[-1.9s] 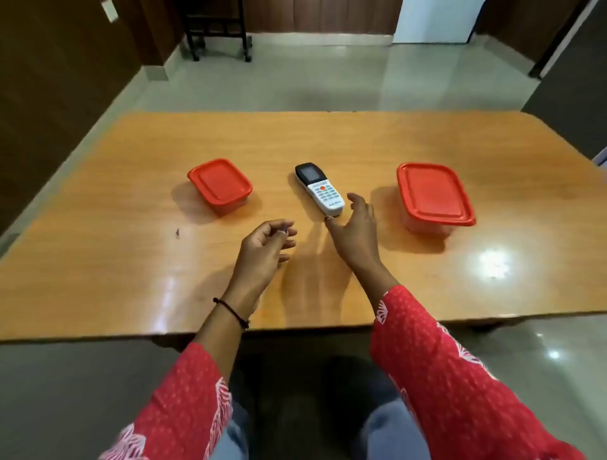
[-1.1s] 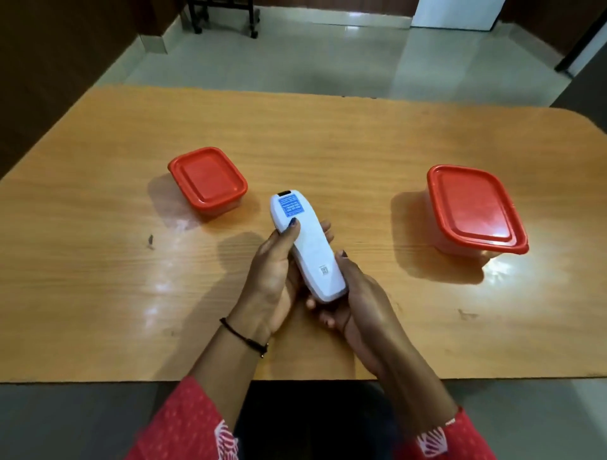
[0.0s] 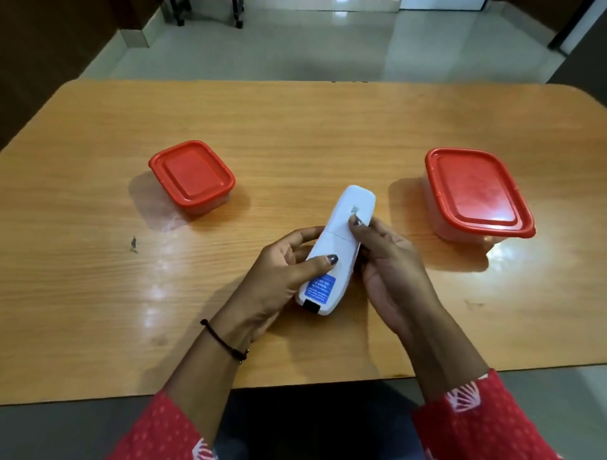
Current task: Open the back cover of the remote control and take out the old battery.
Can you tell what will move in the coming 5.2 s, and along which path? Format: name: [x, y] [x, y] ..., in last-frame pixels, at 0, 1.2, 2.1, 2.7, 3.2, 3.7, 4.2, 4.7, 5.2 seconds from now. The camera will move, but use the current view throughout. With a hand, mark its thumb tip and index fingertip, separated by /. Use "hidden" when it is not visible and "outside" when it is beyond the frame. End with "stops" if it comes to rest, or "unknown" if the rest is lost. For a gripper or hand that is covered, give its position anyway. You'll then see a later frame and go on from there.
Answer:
white remote control: [336, 249] [341, 248] [348, 245] [319, 241] [299, 230] [293, 242] [290, 246] stops
white battery cover: [352, 213] [349, 208] [364, 201] [397, 247] [402, 252] stops
blue battery: hidden hidden hidden [333, 204] [333, 253] [296, 264] [292, 266] stops
blue battery: hidden hidden hidden [340, 208] [327, 258] [288, 262] stops
left hand: [336, 262]/[333, 230] [353, 262]/[338, 220] [358, 265]/[341, 216] [327, 251]/[314, 214] [257, 220]/[265, 208] [277, 242]/[280, 222] [297, 301]/[287, 226] [302, 295]/[284, 223] [299, 295]/[281, 224]
right hand: [351, 220]/[340, 213] [338, 228]/[338, 215] [345, 207]/[383, 172] [385, 255]/[407, 223] [301, 274]/[326, 239] [276, 288]/[292, 250] [311, 254]/[295, 239] [310, 244]/[300, 245] [318, 244]/[302, 238]

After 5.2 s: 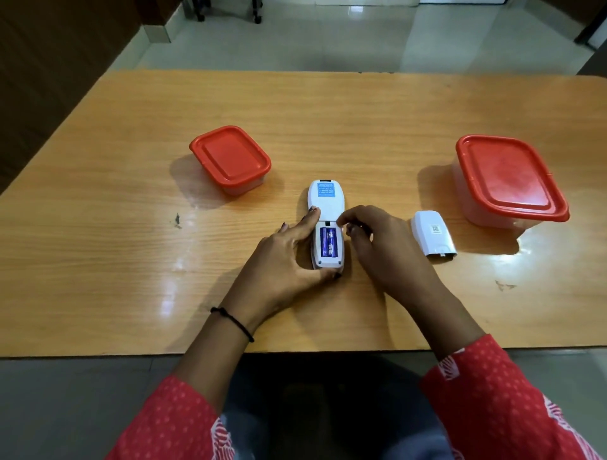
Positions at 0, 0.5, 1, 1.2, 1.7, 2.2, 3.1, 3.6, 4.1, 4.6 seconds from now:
blue battery: [333, 242] [329, 242] [331, 243] [332, 244] [331, 244] [333, 242] [336, 241] [397, 239] stops
blue battery: [324, 242] [324, 242] [324, 242] [324, 242] [324, 242] [324, 242] [324, 242] [325, 240] [360, 218] [400, 224]
right hand: [355, 223]/[339, 218] [337, 220]/[336, 229] [337, 220]/[334, 223] [339, 220]/[335, 225] [326, 223]/[328, 234] [330, 237]/[325, 228] [336, 232]/[328, 218] [334, 219]/[334, 225] [359, 213]/[360, 199] [398, 215]/[393, 200]

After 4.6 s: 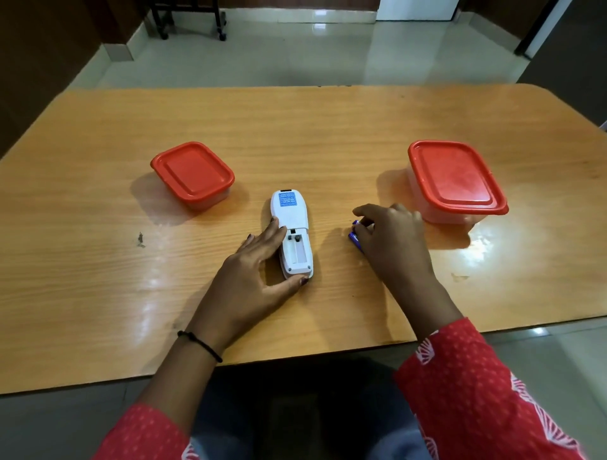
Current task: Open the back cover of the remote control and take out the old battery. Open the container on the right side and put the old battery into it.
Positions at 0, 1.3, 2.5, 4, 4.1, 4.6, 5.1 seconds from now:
blue battery: [357, 242] [357, 242] [357, 242] [357, 242] [357, 242] [403, 243] [458, 244]
blue battery: [360, 227] [369, 236] [369, 236] [369, 236] [369, 236] [419, 241] [481, 247]
large clear plastic container: [451, 195] [449, 195] [322, 219] [486, 248] stops
large red lid: [457, 176] [451, 178] [322, 174] [562, 231] stops
left hand: [306, 280]/[289, 220] [378, 243]/[383, 214] [289, 190]/[342, 187] [417, 250]/[402, 209] [381, 245]/[364, 205] [360, 242]/[360, 240] [465, 241]/[462, 219]
right hand: [358, 218]/[354, 204] [482, 222]/[479, 194] [404, 201]/[384, 182] outside/[600, 240] [550, 205]/[551, 184] [363, 214]/[355, 209] [468, 249]/[463, 242]

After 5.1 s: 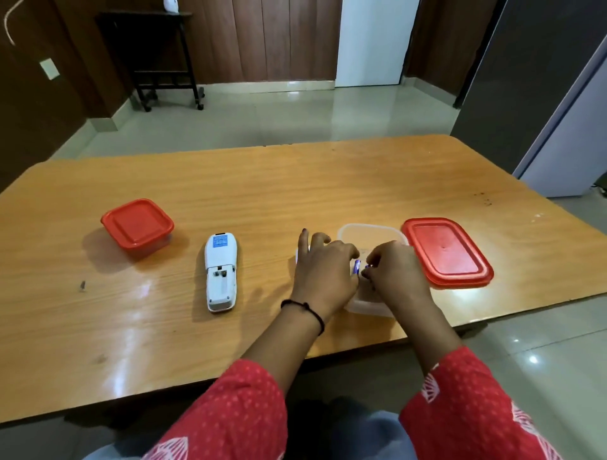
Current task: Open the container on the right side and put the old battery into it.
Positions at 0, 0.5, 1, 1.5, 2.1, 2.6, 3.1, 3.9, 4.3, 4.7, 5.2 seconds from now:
blue battery: [368, 267] [398, 276] [398, 276] hidden hidden hidden hidden hidden hidden hidden hidden
large clear plastic container: [374, 267] [374, 267] [381, 272] [378, 276] [380, 281] [378, 280] [376, 286] [382, 288] [488, 276] [541, 213] [460, 154]
large red lid: [447, 250] [441, 250] [463, 226] [383, 260] [380, 268] [379, 266] [376, 274] [380, 277] [488, 259] [543, 199] [462, 145]
left hand: [357, 263]/[358, 246] [341, 269]/[333, 248] [349, 278]/[337, 258] [343, 277]/[345, 261] [348, 269]/[348, 278] [349, 267]/[350, 281] [334, 209]/[355, 228] [339, 210]/[360, 235] [408, 227]/[436, 239] [498, 160]/[493, 179] [434, 143]/[436, 146]
right hand: [371, 271]/[369, 266] [433, 267]/[488, 251] [477, 219]/[485, 204] [354, 289]/[355, 261] [412, 250]/[420, 246] [417, 258]/[402, 280] [429, 257]/[408, 281] [445, 233]/[392, 270] outside/[524, 257] outside/[570, 201] [485, 155]/[480, 160]

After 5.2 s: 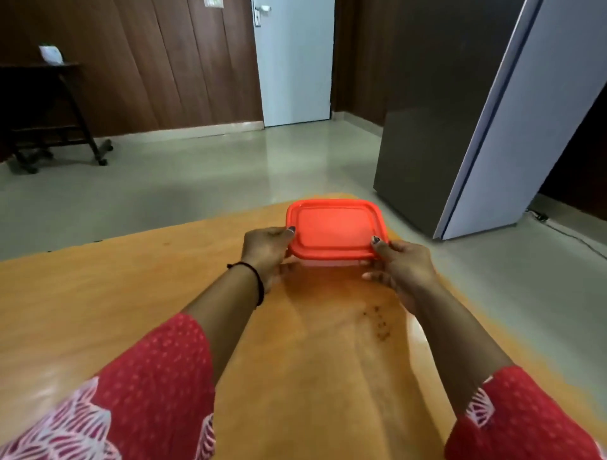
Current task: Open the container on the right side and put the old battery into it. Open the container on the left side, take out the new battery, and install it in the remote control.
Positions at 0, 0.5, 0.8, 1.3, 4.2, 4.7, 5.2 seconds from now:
large clear plastic container: [336, 242] [319, 211] [317, 205] stops
large red lid: [337, 228] [318, 199] [315, 190] stops
left hand: [293, 230]/[299, 234] [291, 201]/[292, 205] [276, 203]/[277, 206] unknown
right hand: [372, 241]/[368, 248] [353, 196]/[346, 205] [374, 198]/[367, 201] unknown

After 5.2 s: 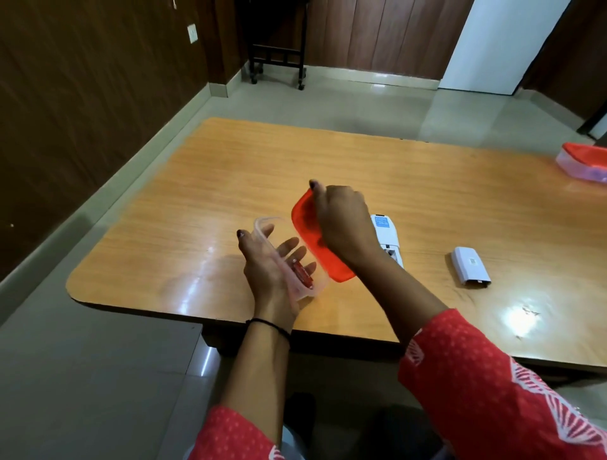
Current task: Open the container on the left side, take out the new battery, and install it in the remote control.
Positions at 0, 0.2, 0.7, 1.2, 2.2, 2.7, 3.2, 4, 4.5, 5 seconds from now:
small clear plastic container: [287, 260] [275, 252] [255, 251] [244, 258] [242, 255] [242, 255] [242, 255] [242, 255] [242, 255] [254, 253]
small red lid: [321, 235] [328, 230] [297, 226] stops
red battery: [300, 275] [290, 265] [270, 262] [317, 257] [405, 248] [396, 251] [392, 254] [386, 259] stops
red battery: [304, 272] [296, 262] [275, 260] [274, 259] [273, 258] [273, 258] [273, 258] hidden hidden [398, 252]
left hand: [241, 231]/[278, 225] [223, 222]/[269, 221] [238, 236]/[242, 229] [218, 256]/[196, 215] [392, 276]/[373, 225] [398, 273]/[384, 234] [391, 270]/[383, 236] [219, 244]/[196, 225] [226, 253]/[205, 236] [364, 254]/[361, 225]
right hand: [313, 182]/[312, 212] [341, 177]/[342, 209] [305, 191]/[309, 206] [261, 254]/[267, 244] [416, 245]/[400, 235] [394, 240]/[397, 237] [390, 242]/[384, 253] [266, 250]/[260, 241] [255, 252]/[251, 249] [410, 242]/[407, 236]

